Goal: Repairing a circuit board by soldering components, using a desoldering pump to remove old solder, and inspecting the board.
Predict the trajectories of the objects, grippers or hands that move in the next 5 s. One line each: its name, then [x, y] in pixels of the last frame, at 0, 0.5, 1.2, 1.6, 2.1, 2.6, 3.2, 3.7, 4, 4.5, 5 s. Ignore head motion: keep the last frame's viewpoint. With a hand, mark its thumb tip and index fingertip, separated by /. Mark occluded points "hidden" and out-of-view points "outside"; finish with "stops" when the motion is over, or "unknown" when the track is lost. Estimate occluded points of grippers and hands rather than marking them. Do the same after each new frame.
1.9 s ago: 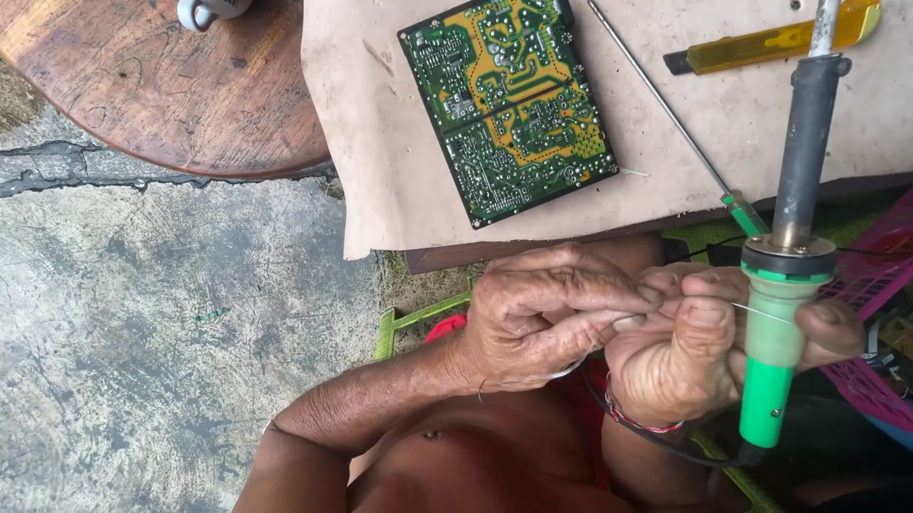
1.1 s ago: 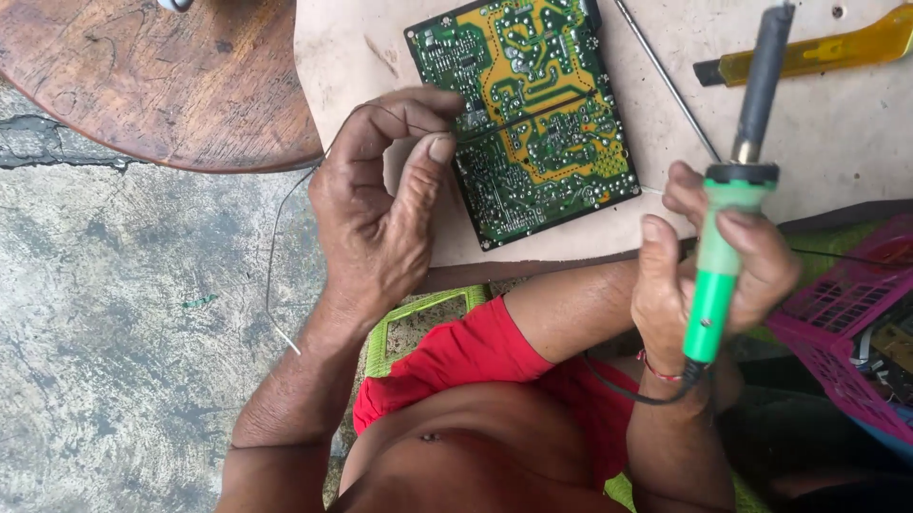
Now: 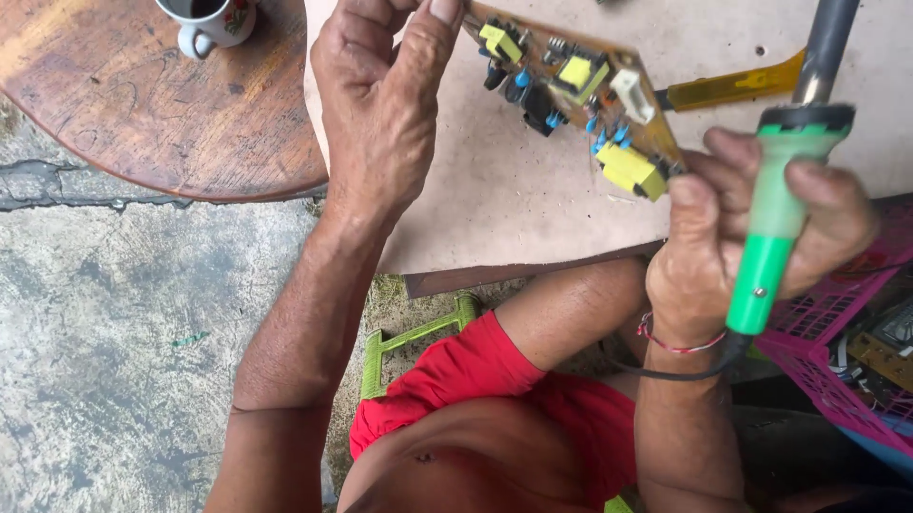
green circuit board: [571, 88] [563, 96] [511, 163] stops
green soldering iron: [806, 121] [806, 129] [692, 258] [638, 276] [632, 273] [623, 270] [617, 267] stops
solder wire: hidden hidden [347, 104] [405, 125] [389, 194] [472, 190] [474, 192] stops
right hand: [690, 175]/[805, 175] [714, 205]/[791, 182] [647, 324]/[685, 309] [639, 324]/[675, 302] [644, 319]/[668, 299] [633, 314]/[656, 293] [630, 312]/[653, 292] [616, 313]/[638, 290] stops

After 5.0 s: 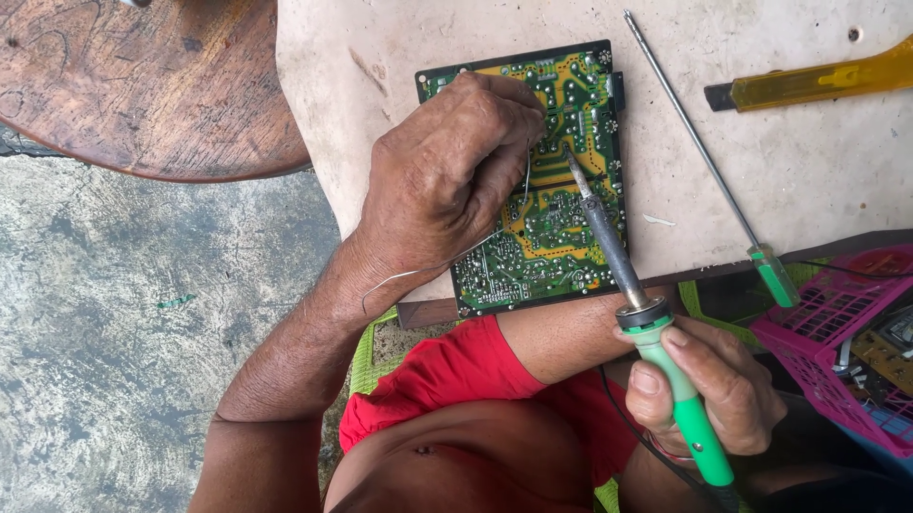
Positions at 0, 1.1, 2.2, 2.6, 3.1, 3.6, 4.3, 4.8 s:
green soldering iron: [642, 312] [663, 303] [645, 306] [647, 311] [645, 310] [662, 302] stops
right hand: [649, 366]/[675, 339] [697, 361]/[713, 324] [650, 365]/[676, 336] [653, 367]/[677, 338] [654, 365]/[679, 336] [694, 358]/[707, 323] stops

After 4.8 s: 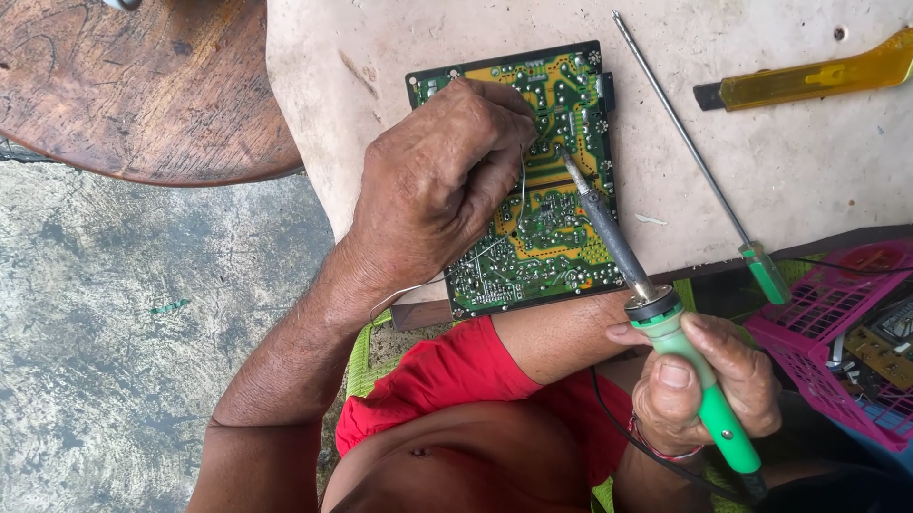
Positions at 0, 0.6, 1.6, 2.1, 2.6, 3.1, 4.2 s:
green soldering iron: [652, 304] [650, 304] [647, 308] [644, 306] outside outside [654, 326]
solder wire: [488, 248] [487, 248] [491, 244] [492, 246] [470, 248] [460, 248] [476, 248]
left hand: [512, 134]/[520, 154] [512, 132]/[523, 154] [516, 137]/[523, 156] [516, 140]/[523, 156] [536, 133]/[538, 145] [526, 140]/[526, 146] [505, 138]/[513, 161]
right hand: [682, 361]/[700, 324] [678, 366]/[697, 329] [668, 366]/[689, 334] [666, 368]/[687, 335] outside outside [681, 388]/[699, 355]

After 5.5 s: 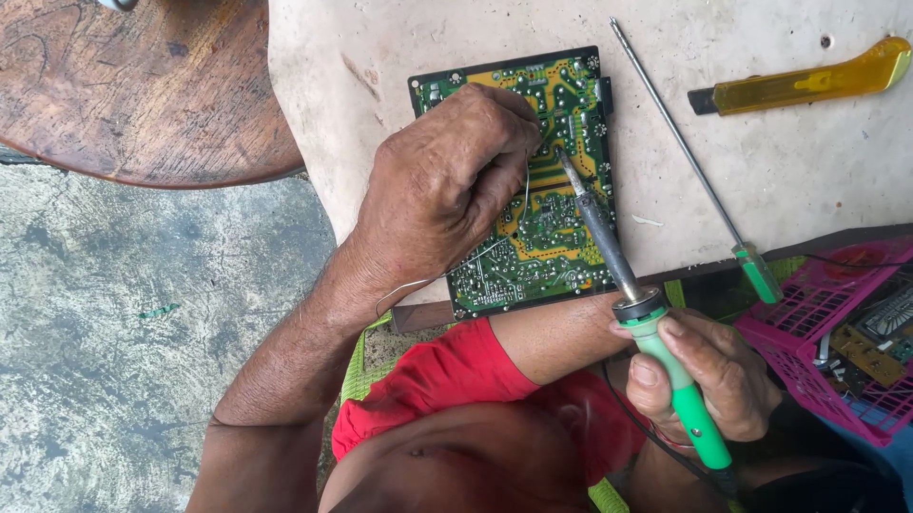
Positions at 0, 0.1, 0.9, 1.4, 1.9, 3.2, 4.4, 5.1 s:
right hand: [648, 361]/[670, 330] [650, 359]/[669, 328] [637, 355]/[653, 331] [636, 357]/[651, 333] [647, 359]/[668, 335] [636, 362]/[660, 335] stops

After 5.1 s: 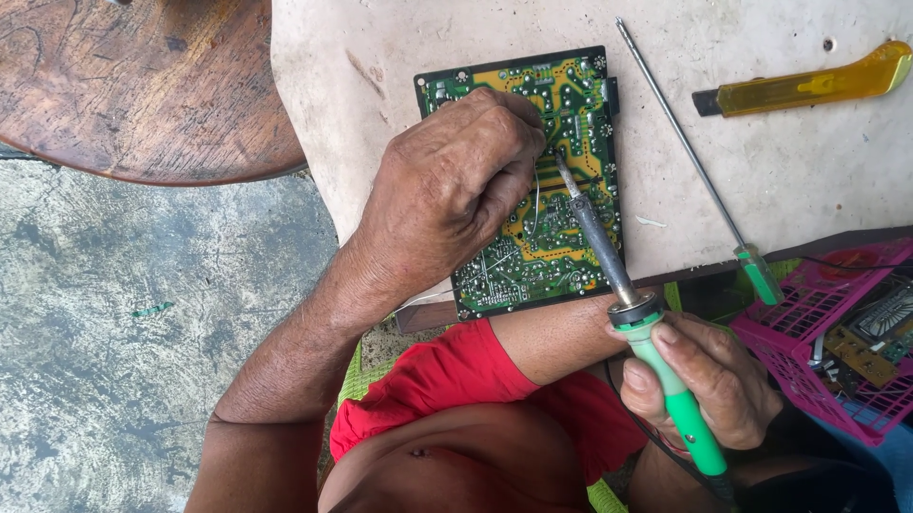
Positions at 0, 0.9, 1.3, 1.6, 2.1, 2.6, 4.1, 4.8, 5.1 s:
solder wire: [504, 258] [498, 254] [490, 248] [486, 241] [484, 241] [483, 238] [502, 265] stops
left hand: [531, 144]/[526, 165] [524, 139]/[523, 158] [512, 132]/[509, 160] [507, 127]/[519, 143] [505, 127]/[516, 141] [505, 124]/[513, 139] [521, 146]/[516, 165] stops

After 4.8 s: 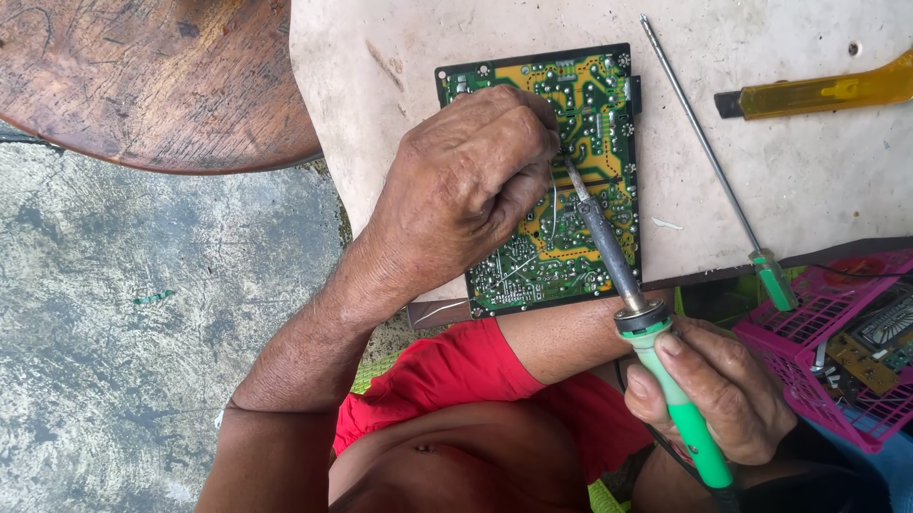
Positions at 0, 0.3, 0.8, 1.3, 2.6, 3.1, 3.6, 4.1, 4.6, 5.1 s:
solder wire: [524, 265] [524, 268] [522, 264] [522, 264] [527, 254] [526, 255] [525, 252] [523, 253] [521, 253] [526, 245]

